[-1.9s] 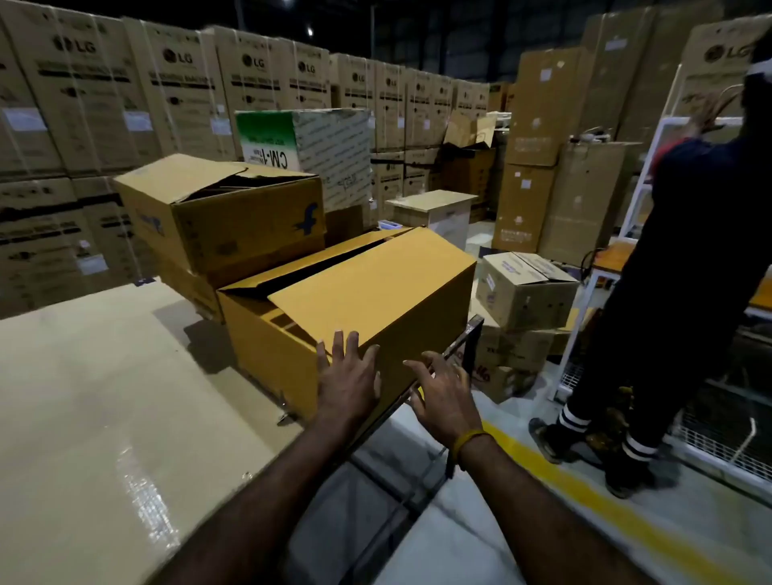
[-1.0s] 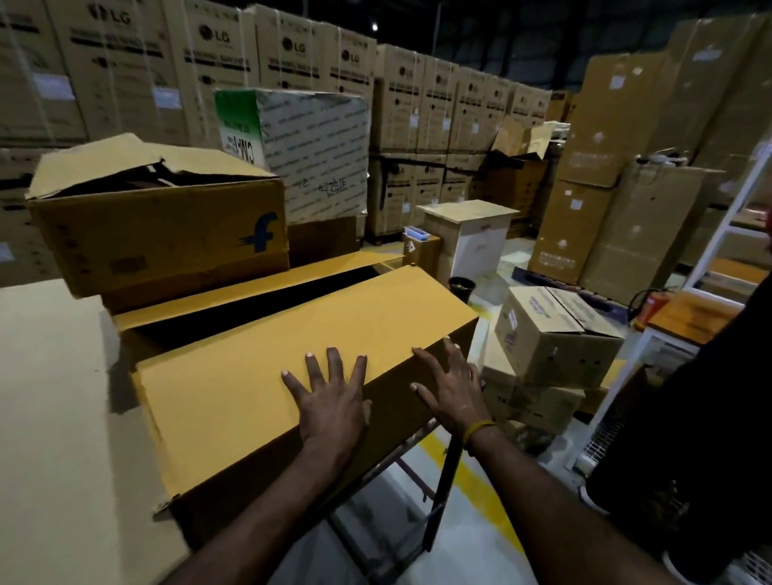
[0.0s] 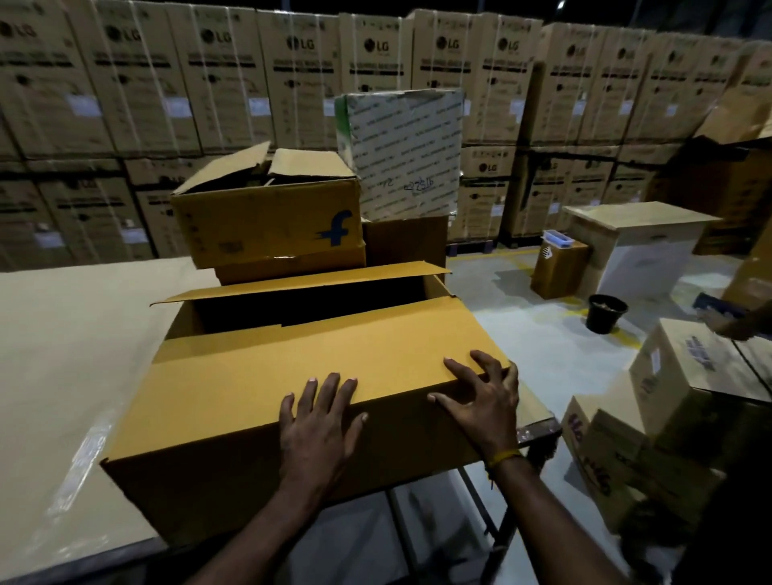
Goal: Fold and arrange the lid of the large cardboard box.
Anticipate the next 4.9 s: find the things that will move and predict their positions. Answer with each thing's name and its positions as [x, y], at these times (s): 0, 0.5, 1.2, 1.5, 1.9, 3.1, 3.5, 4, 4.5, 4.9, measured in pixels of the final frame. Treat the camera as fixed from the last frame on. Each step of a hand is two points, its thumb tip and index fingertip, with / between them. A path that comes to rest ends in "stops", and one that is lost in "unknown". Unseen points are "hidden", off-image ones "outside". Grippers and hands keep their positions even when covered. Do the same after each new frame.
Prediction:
large yellow-brown cardboard box: [308, 386] [176, 426] outside outside outside [50, 413] [44, 417] outside outside outside
left hand: [357, 420]/[341, 391] [178, 478]/[178, 445] outside outside outside outside outside outside outside outside
right hand: [428, 396]/[441, 365] [277, 458]/[301, 414] [4, 510]/[62, 456] outside/[18, 450] outside/[7, 394] [31, 343]/[45, 303] outside/[9, 310] outside outside outside

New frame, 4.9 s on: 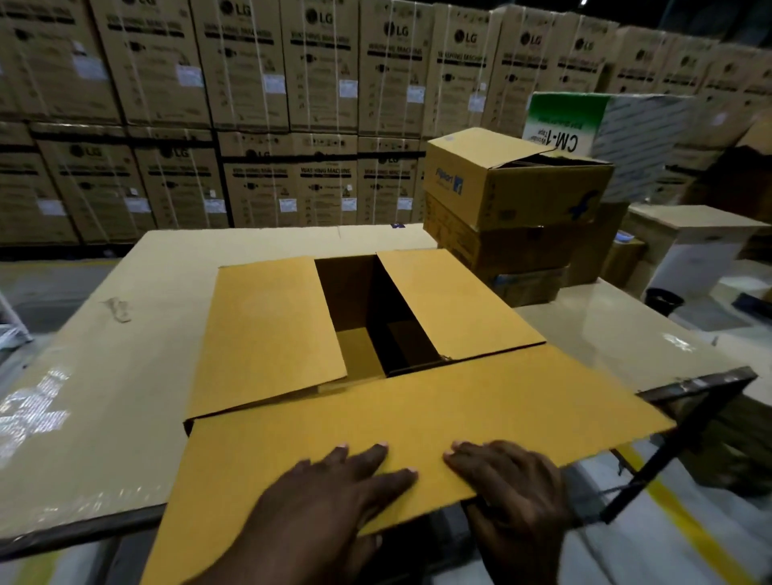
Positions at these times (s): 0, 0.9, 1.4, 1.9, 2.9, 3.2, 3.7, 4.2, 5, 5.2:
large yellow-brown cardboard box: [368, 368] [368, 369] [390, 374] [372, 367] [280, 394] [289, 386] [286, 379] [241, 384] [170, 374] [163, 372]
left hand: [395, 519]/[435, 448] [362, 463]/[357, 407] [283, 441]/[262, 377] [222, 419]/[214, 396] [328, 423]/[332, 357] [382, 419]/[389, 351] [378, 438]/[383, 377] [288, 424]/[293, 371] [152, 457]/[151, 380] [165, 447]/[159, 370]
right hand: [470, 489]/[450, 450] [370, 425]/[388, 381] [289, 430]/[324, 378] [281, 425]/[310, 384] [363, 397]/[390, 352] [406, 385]/[440, 332] [426, 379]/[460, 339] [347, 386]/[388, 353] [217, 415]/[261, 354] [226, 405]/[260, 343]

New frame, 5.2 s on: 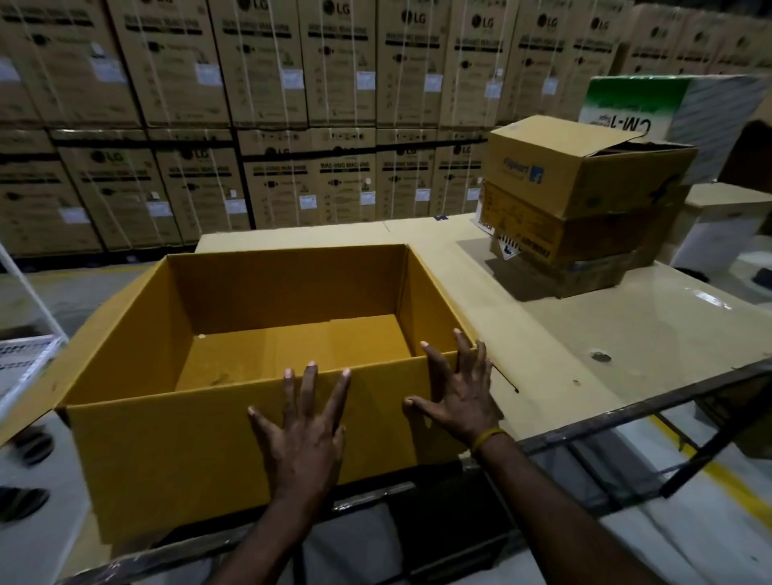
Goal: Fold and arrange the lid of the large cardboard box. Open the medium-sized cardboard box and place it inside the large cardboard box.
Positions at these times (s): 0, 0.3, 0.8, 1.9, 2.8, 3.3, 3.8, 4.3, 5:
large yellow-brown cardboard box: [277, 374] [274, 377] [428, 326] stops
medium Flipkart cardboard box: [581, 166] [581, 166] [581, 166] [581, 166] [610, 171] [635, 190] [692, 242] [727, 348] [728, 342]
left hand: [347, 445]/[340, 371] [365, 430]/[351, 367] [537, 358]/[510, 334] [632, 187]/[629, 146] [615, 172]/[613, 149] [645, 203]/[645, 175] [748, 267]/[747, 241] outside outside
right hand: [405, 401]/[424, 340] [422, 402]/[437, 339] [543, 366]/[547, 330] [635, 197]/[654, 167] [657, 168]/[672, 149] [702, 190]/[722, 167] outside outside outside

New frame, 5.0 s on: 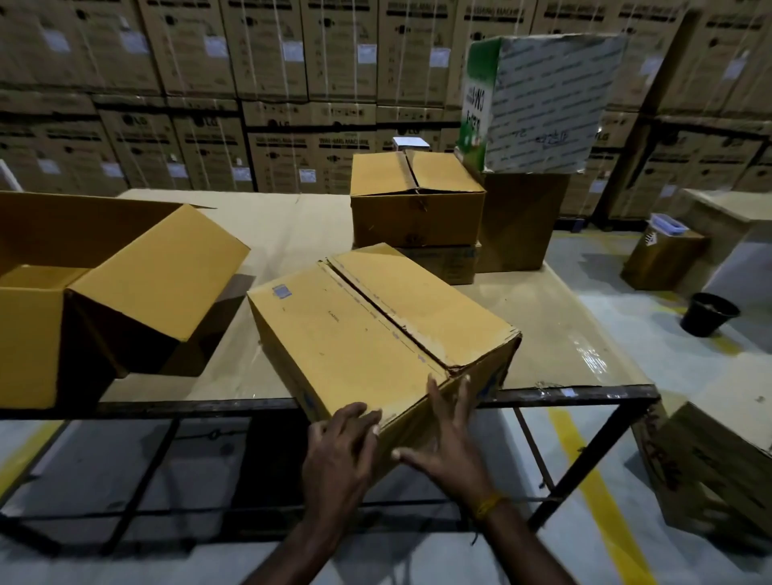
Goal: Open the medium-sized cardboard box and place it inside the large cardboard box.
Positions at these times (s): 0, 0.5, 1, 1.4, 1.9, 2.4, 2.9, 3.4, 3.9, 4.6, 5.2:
medium Flipkart cardboard box: [380, 344] [366, 341] [353, 340] [354, 340] [360, 339] [371, 323] [386, 320] [386, 325] [351, 333] [322, 330] [303, 317]
left hand: [375, 428]/[379, 412] [346, 372]/[351, 360] [387, 418]/[393, 398] [355, 362]/[364, 337] [356, 328]/[357, 299] [373, 284]/[368, 246] [378, 269]/[376, 235] [356, 277]/[350, 246] [315, 286]/[304, 260] [311, 345]/[326, 305] [298, 312]/[299, 260]
right hand: [392, 453]/[435, 374] [354, 451]/[381, 392] [477, 434]/[466, 380] [393, 372]/[411, 350] [380, 333]/[402, 306] [406, 287]/[422, 249] [429, 284]/[437, 245] [445, 287]/[460, 254] [400, 294]/[416, 267] [333, 358]/[347, 314] [326, 325]/[341, 268]

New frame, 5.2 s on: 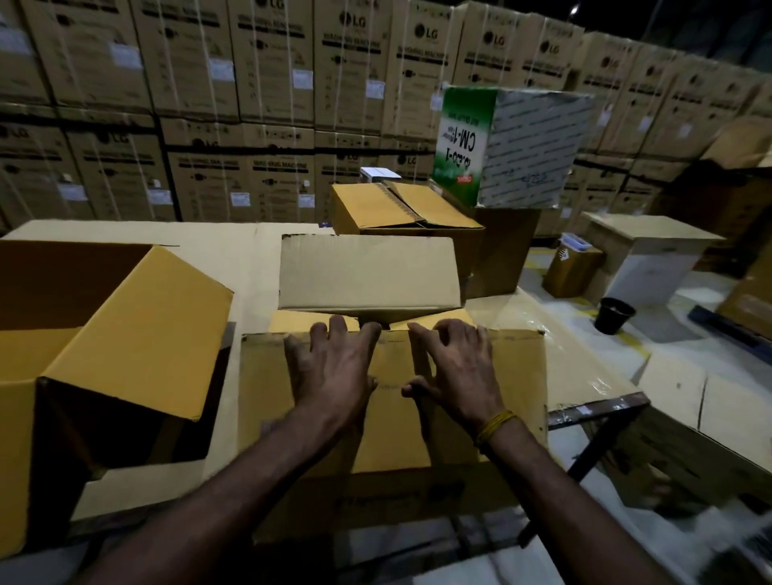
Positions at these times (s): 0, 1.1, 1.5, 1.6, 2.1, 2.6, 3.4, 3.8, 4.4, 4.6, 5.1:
medium Flipkart cardboard box: [386, 380] [419, 463] [409, 451] [403, 444] [383, 420] [379, 402] [390, 374] [399, 389] [410, 397] [407, 401] [406, 412]
left hand: [376, 374]/[372, 316] outside/[419, 558] [422, 584]/[409, 501] [416, 545]/[408, 481] [413, 429]/[422, 395] [415, 402]/[423, 359] [511, 379]/[541, 329] [497, 412]/[532, 390] [420, 445]/[403, 444] [408, 440]/[397, 421] [298, 413]/[341, 370]
right hand: [405, 384]/[416, 320] outside outside/[434, 560] outside/[432, 530] [422, 468]/[442, 428] [413, 441]/[457, 391] [522, 420]/[566, 383] [535, 436]/[542, 425] [449, 468]/[442, 460] [421, 481]/[424, 458] [277, 531]/[282, 458]

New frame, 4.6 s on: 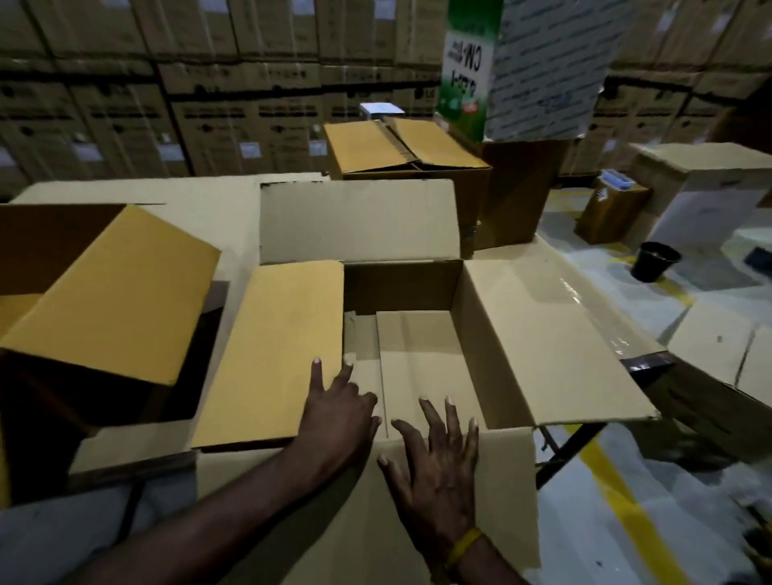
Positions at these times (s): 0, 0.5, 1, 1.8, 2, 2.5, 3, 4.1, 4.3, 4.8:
medium Flipkart cardboard box: [380, 368] [367, 384] [324, 392] [332, 396] [341, 392] [355, 392] [376, 393] outside outside outside
left hand: [379, 409]/[371, 388] [243, 387]/[284, 341] [138, 400]/[93, 346] [245, 487]/[222, 430] [272, 493]/[254, 435] [285, 498]/[267, 443] [303, 489]/[282, 444] outside outside outside
right hand: [389, 452]/[397, 427] [237, 499]/[243, 427] [199, 483]/[194, 434] [335, 477]/[367, 426] [401, 476]/[436, 427] [429, 482]/[460, 426] [464, 457]/[498, 426] outside/[62, 462] outside outside

